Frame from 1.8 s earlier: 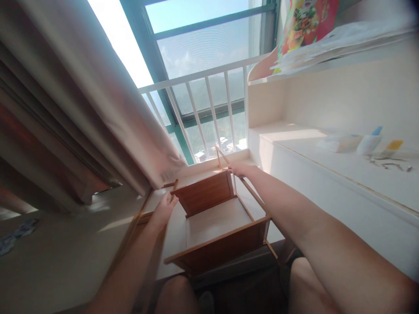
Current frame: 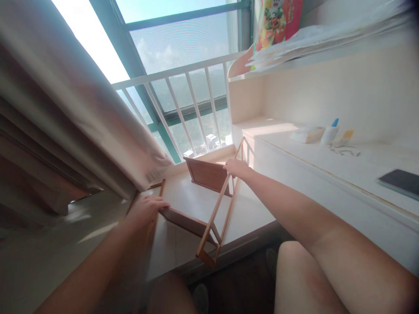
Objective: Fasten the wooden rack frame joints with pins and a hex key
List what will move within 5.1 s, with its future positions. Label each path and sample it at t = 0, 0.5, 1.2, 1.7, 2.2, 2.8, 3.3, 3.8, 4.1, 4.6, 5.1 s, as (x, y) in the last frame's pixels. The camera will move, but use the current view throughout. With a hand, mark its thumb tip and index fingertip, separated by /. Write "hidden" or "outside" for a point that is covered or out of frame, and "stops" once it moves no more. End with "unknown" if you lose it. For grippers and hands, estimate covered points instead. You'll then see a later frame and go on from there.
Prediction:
wooden rack frame with two shelves: (209, 202) (209, 201) (214, 201) (220, 198) (222, 192) (221, 194) (220, 194) (218, 198) (219, 200) (220, 204) (220, 215)
left hand: (156, 212)/(169, 208) (179, 183)/(183, 182) (225, 173)/(222, 164) (226, 170)/(225, 165) (233, 169)/(230, 165) (231, 172)/(228, 168) (231, 172)/(227, 169) (232, 173)/(229, 169) (233, 175)/(226, 178) (235, 179)/(225, 182) (237, 188)/(226, 191)
right hand: (225, 168)/(227, 172) (226, 167)/(227, 169) (227, 167)/(228, 168) (227, 165)/(230, 170) (273, 156)/(278, 158) (331, 148)/(335, 146) (331, 139)/(329, 143) (266, 187)/(263, 191) (253, 202)/(252, 205) (238, 215)/(242, 215) (245, 219)/(243, 219)

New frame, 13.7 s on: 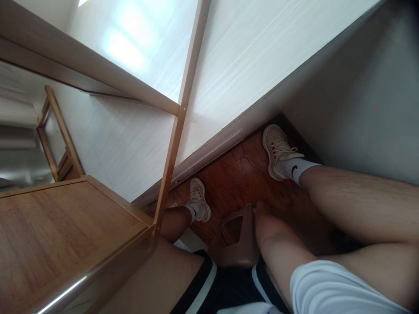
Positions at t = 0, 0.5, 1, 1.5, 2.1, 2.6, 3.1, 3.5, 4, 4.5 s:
wooden rack frame with two shelves: hidden hidden outside (47, 160) outside outside outside (2, 192) (27, 178) (34, 181)

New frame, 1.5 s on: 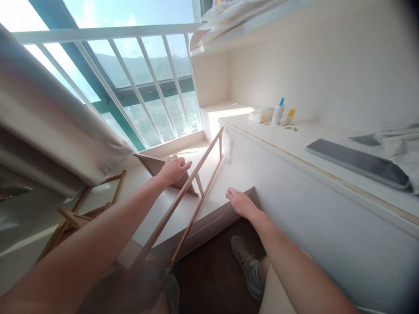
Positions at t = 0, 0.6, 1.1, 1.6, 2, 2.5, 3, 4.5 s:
wooden rack frame with two shelves: (175, 201) (178, 200) (179, 199) (179, 202) (178, 203) (179, 202) (178, 204) (179, 217)
small metal screw pin: hidden hidden (218, 190) (219, 191) hidden hidden hidden (209, 199)
left hand: (192, 165)/(185, 166) (196, 161)/(188, 172) (200, 164)/(188, 172) (202, 166)/(192, 174) (203, 168)/(192, 172) (203, 167)/(192, 170) (203, 167)/(193, 169) (201, 168)/(193, 166)
right hand: (228, 195)/(227, 199) (221, 191)/(221, 191) (234, 186)/(234, 182) (219, 188)/(218, 185) (217, 193)/(217, 193) (221, 192)/(218, 193) (223, 191)/(220, 193) (209, 201)/(208, 200)

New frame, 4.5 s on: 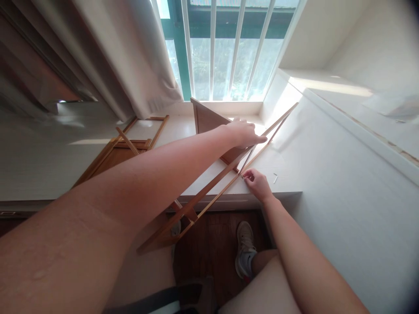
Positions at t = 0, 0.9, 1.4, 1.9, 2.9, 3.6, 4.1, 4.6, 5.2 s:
wooden rack frame with two shelves: (216, 179) (217, 180) (218, 181) (215, 183) (217, 167) stops
right hand: (245, 178)/(244, 177) (243, 176)/(241, 177) (244, 176)/(241, 177) (243, 176)/(241, 178) (240, 180)/(239, 179) (244, 180)/(239, 173) (280, 176)/(280, 177) (280, 174)/(276, 173) (280, 174)/(276, 171)

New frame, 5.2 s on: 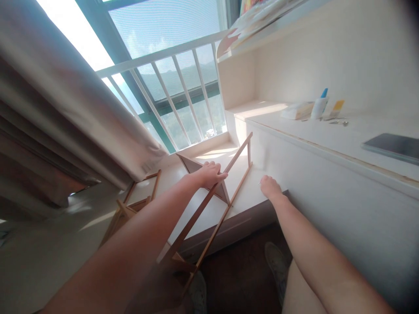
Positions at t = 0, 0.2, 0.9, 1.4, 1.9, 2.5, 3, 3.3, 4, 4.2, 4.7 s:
wooden rack frame with two shelves: (206, 201) (205, 201) (205, 203) (201, 209) (197, 207) (194, 203) (191, 199) (191, 199) (202, 201) (202, 202) (198, 204)
left hand: (224, 179)/(220, 174) (224, 179)/(221, 175) (227, 180)/(222, 177) (231, 184)/(219, 172) (171, 255)/(175, 239) (163, 239)/(164, 241) (148, 233)/(148, 235) (150, 235)/(153, 225) (222, 189)/(215, 195) (222, 190)/(212, 197) (219, 191)/(213, 196)
right hand: (265, 184)/(262, 182) (263, 183)/(259, 180) (219, 192)/(223, 188) (221, 188)/(224, 193) (221, 188)/(226, 195) (218, 187)/(222, 193) (211, 190)/(214, 195) (210, 193)/(213, 199) (215, 199)/(217, 203) (214, 199)/(217, 203) (221, 205)/(225, 200)

